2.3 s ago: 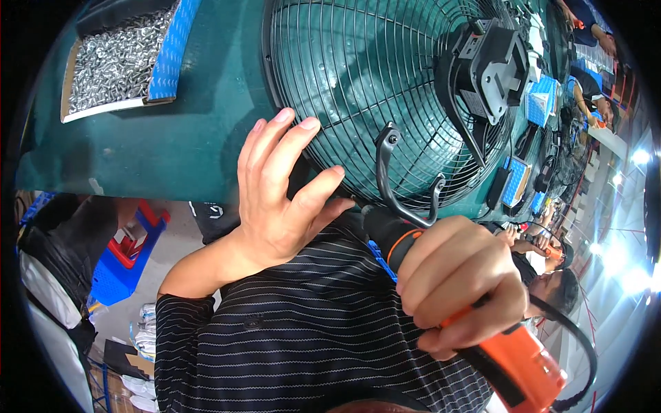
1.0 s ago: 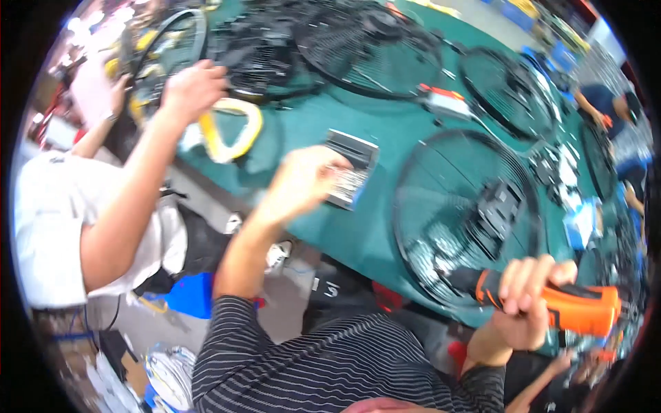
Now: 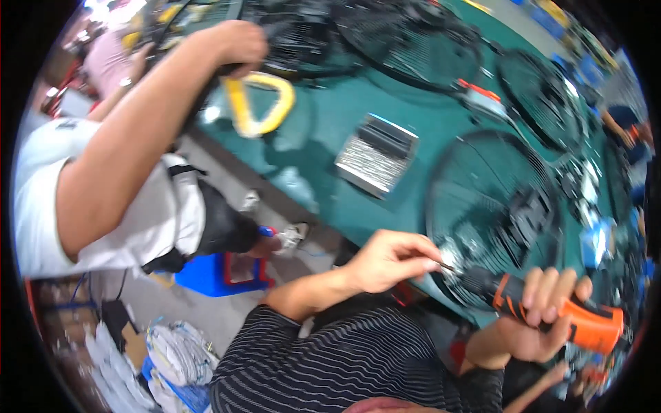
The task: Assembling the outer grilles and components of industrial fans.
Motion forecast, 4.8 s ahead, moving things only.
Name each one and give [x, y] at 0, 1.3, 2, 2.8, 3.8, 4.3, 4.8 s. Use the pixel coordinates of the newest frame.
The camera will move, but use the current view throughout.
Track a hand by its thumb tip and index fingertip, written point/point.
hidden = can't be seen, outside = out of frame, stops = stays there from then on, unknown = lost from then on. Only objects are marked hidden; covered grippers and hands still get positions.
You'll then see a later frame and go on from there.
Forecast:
orange electric screwdriver: [547, 308] [517, 230] [482, 172] [457, 172] [541, 222] [562, 344] [508, 362]
black fan grille with motor: [496, 217] [496, 217] [496, 217] [496, 217] [494, 222] [495, 223] [488, 269]
small silver screw: [440, 264] [441, 218] [432, 186] [414, 174] hidden hidden hidden
left hand: [432, 265]/[441, 261] [423, 234]/[414, 217] [428, 204]/[418, 188] [425, 248]/[426, 239] [423, 253]/[430, 234] [461, 282]/[465, 270] [454, 358]/[458, 344]
right hand: [568, 321]/[584, 284] [513, 249]/[530, 201] [467, 183]/[479, 148] [460, 184]/[470, 145] [568, 224]/[578, 173] [552, 333]/[569, 321] [506, 350]/[513, 345]

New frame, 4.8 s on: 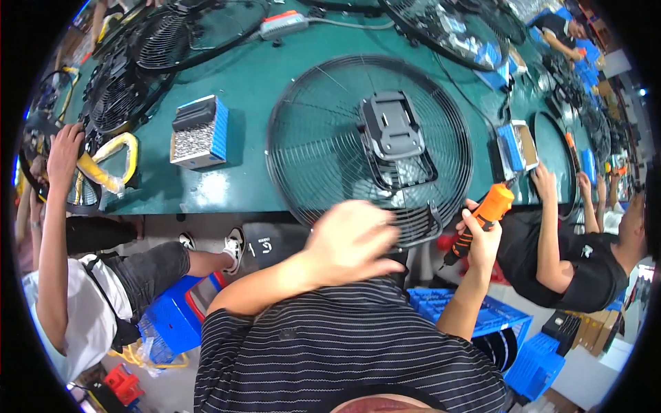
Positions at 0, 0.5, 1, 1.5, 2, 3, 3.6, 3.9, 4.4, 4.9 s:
orange electric screwdriver: [478, 222] [469, 229] [524, 193] [525, 180] [523, 211] [370, 211] [363, 216] [369, 219] [376, 223] [426, 242]
black fan grille with motor: [370, 150] [368, 155] [387, 134] [386, 133] [353, 132] [340, 159] [337, 153] [337, 147] [337, 146] [338, 140]
left hand: [391, 254]/[380, 237] [281, 211]/[302, 209] [298, 179]/[321, 163] [296, 187]/[321, 172] [309, 208]/[302, 219] [332, 225]/[328, 190] [333, 225]/[331, 191] [334, 225]/[331, 190] [333, 226]/[330, 189] [324, 238]/[335, 220]
right hand: [464, 212]/[470, 203] [462, 213]/[464, 212] [514, 184]/[505, 180] [513, 170]/[507, 170] [543, 196]/[532, 173] [382, 243]/[380, 181] [389, 273]/[362, 178] [407, 277]/[359, 185] [413, 273]/[363, 209] [444, 277]/[458, 219]

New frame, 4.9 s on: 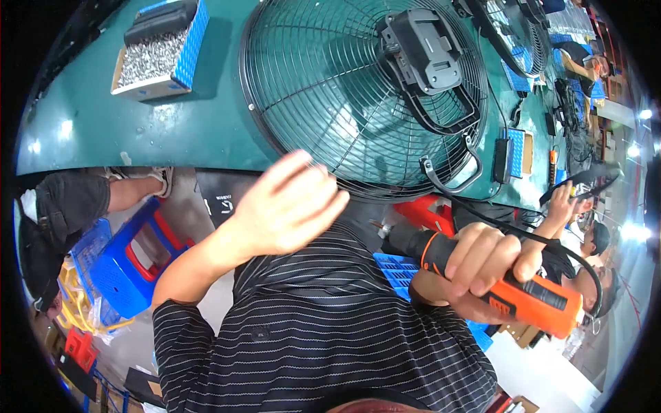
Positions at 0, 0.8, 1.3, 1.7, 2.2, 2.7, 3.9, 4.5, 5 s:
orange electric screwdriver: [485, 277] [482, 261] [476, 260] [468, 261] [505, 254] [476, 241] [458, 282] [478, 255] [473, 253]
black fan grille with motor: [364, 91] [378, 77] [377, 76] [376, 78] [373, 85] [363, 93] [366, 92] [374, 78] [370, 74]
left hand: [318, 214]/[339, 195] [322, 212]/[319, 196] [328, 211]/[327, 195] [332, 205]/[330, 194] [305, 200]/[321, 188] [310, 196]/[327, 193] [313, 200]/[329, 192] [343, 211]/[337, 197] [327, 210]/[325, 196]
right hand: [497, 319]/[529, 269] [515, 282]/[467, 240] [507, 286]/[455, 235] [499, 289]/[444, 237] [535, 299]/[532, 209] [507, 298]/[494, 206] [424, 341]/[441, 279] [495, 272]/[482, 230] [480, 266]/[470, 230]

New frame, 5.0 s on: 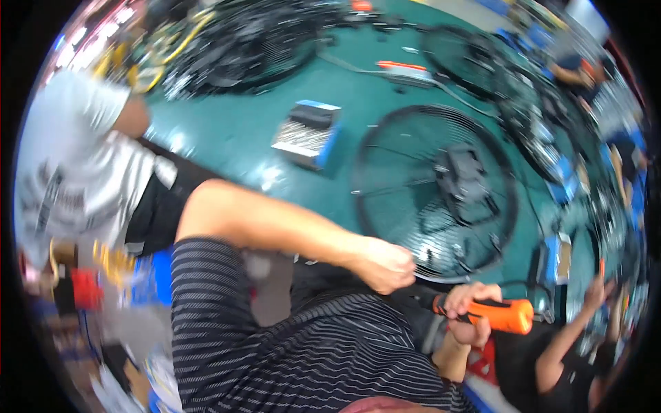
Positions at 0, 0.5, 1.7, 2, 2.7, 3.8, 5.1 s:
orange electric screwdriver: [480, 312] [477, 308] [485, 309] [481, 310] [517, 327] [518, 337] [512, 353]
left hand: [384, 279]/[386, 268] [379, 270]/[379, 266] [212, 219]/[224, 134] [231, 242]/[254, 159] unknown
right hand: [484, 322]/[480, 295] [454, 310]/[459, 288] [473, 312]/[473, 291] [472, 314]/[471, 295] [508, 329]/[514, 308] [510, 366]/[525, 324] [504, 376]/[519, 337]

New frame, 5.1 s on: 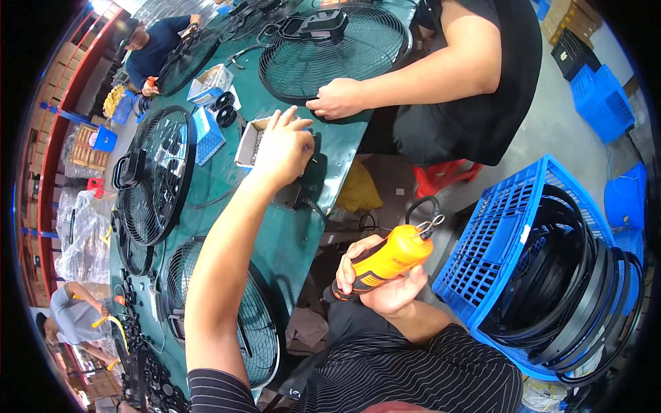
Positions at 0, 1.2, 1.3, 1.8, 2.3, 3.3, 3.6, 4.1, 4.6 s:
orange electric screwdriver: [384, 263] [246, 404] [245, 406] [241, 409] [233, 410] outside [226, 411] outside [245, 353]
black fan grille with motor: [243, 315] [243, 315] [243, 315] [243, 315] [243, 315] [246, 314] [246, 311] [248, 310] [241, 298]
small silver screw: hidden [344, 361] [345, 360] [347, 358] [290, 366] hidden hidden hidden [291, 359]
left hand: [308, 149]/[312, 148] [288, 399]/[282, 394] [291, 398]/[284, 394] [288, 396]/[283, 392] [277, 377]/[249, 380] [287, 373]/[254, 372] [289, 372]/[257, 371] [292, 371]/[257, 371] [297, 378]/[289, 357]
right hand: [430, 268]/[357, 252] outside/[220, 396] outside/[219, 400] outside/[217, 405] outside outside outside outside [211, 362]/[206, 338]

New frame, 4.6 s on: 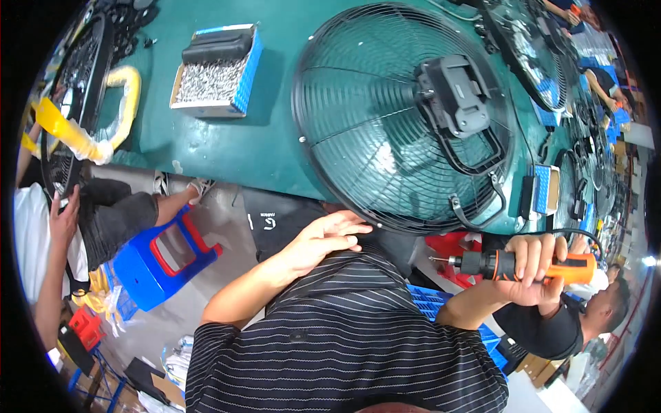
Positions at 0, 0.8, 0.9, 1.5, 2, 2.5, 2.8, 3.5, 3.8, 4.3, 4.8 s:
orange electric screwdriver: [522, 266] [522, 276] [521, 271] [528, 172] [497, 171] [497, 161] [502, 166] [505, 169] [505, 172] [496, 173] [496, 173]
black fan grille with motor: [403, 119] [470, 51] [466, 48] [403, 102] [403, 102] [426, 85] outside outside outside stops
black fan grille with motor: [525, 52] [525, 52] [525, 52] [525, 52] [525, 52] [525, 52] [525, 52] [525, 52] [525, 52] [525, 52] [516, 40]
left hand: [353, 242]/[366, 213] [470, 219]/[504, 61] [458, 213]/[483, 61] [343, 231]/[345, 209] [460, 234]/[483, 194] [522, 175]/[507, 116] unknown
right hand: [562, 281]/[561, 256] [543, 282]/[545, 267] [543, 277]/[544, 263] [517, 163]/[525, 167] [490, 150]/[509, 161] [487, 148]/[504, 158] [489, 151]/[507, 161] [498, 162]/[510, 171] [498, 163]/[513, 172] [488, 157]/[504, 166] [489, 160]/[503, 168]

